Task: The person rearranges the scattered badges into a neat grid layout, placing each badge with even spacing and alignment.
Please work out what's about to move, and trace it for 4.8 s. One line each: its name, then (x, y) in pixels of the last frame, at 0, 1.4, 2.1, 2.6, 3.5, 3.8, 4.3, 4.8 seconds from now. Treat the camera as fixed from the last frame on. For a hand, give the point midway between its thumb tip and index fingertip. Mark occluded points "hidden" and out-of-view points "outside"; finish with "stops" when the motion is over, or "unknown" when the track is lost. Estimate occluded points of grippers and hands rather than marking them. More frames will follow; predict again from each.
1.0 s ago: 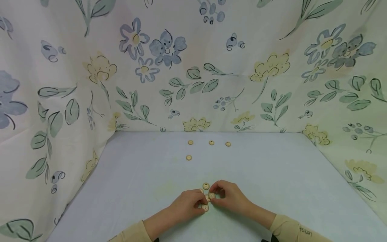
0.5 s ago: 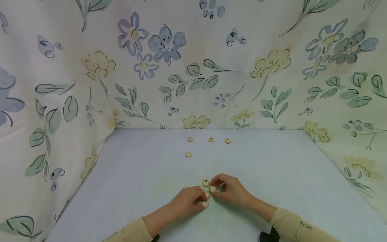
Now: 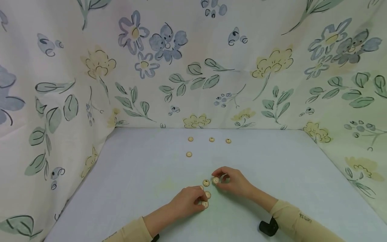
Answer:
round wooden badge: (216, 180) (212, 156) stops
right hand: (215, 182) (210, 157) (210, 156) (210, 156) (214, 159) (217, 165) (212, 177) (206, 185)

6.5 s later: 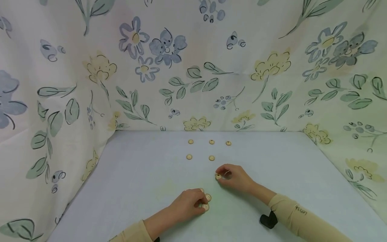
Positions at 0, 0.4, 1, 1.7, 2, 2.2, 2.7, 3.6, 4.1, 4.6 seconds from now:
round wooden badge with dark mark: (218, 176) (229, 164) (234, 157) stops
round wooden badge: (206, 207) (206, 207) (206, 207) (206, 207) (206, 207) (206, 207) (206, 208) (201, 208) (192, 206) (190, 206)
left hand: (207, 209) (207, 209) (207, 209) (206, 209) (207, 209) (207, 209) (207, 210) (202, 210) (192, 208) (191, 207)
right hand: (217, 178) (229, 165) (234, 158) (232, 159) (232, 159) (232, 159) (233, 159) (222, 175) (212, 190) (206, 199)

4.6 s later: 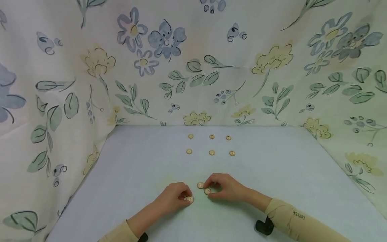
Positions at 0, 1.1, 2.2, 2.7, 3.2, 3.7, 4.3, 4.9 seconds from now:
round wooden badge: (207, 191) (209, 193) (204, 185) (191, 171) (186, 169) stops
right hand: (206, 193) (208, 195) (204, 187) (190, 173) (185, 170) stops

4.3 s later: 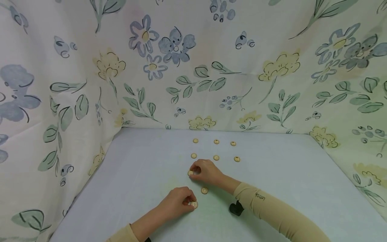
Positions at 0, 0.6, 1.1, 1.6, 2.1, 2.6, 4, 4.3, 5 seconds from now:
round wooden badge: (204, 190) (204, 190) (204, 190) (204, 190) (205, 189) (207, 190) (209, 189) (212, 184) (218, 175)
right hand: (189, 174) (190, 175) (198, 178) (205, 187) (204, 192) (206, 191) (207, 191) (210, 185) (216, 175)

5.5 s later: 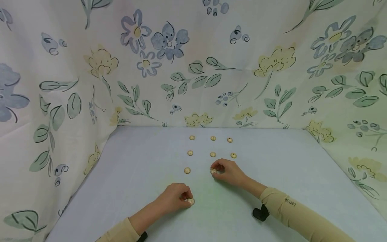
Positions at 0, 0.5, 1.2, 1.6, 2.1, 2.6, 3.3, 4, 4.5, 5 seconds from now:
round wooden badge: (190, 201) (191, 201) (191, 201) (190, 201) (191, 201) (191, 201) (193, 200) (207, 193) stops
left hand: (190, 203) (191, 203) (190, 203) (191, 203) (191, 203) (191, 203) (193, 202) (207, 196) stops
right hand: (212, 173) (211, 173) (212, 173) (214, 174) (220, 188) (224, 201) (225, 206) stops

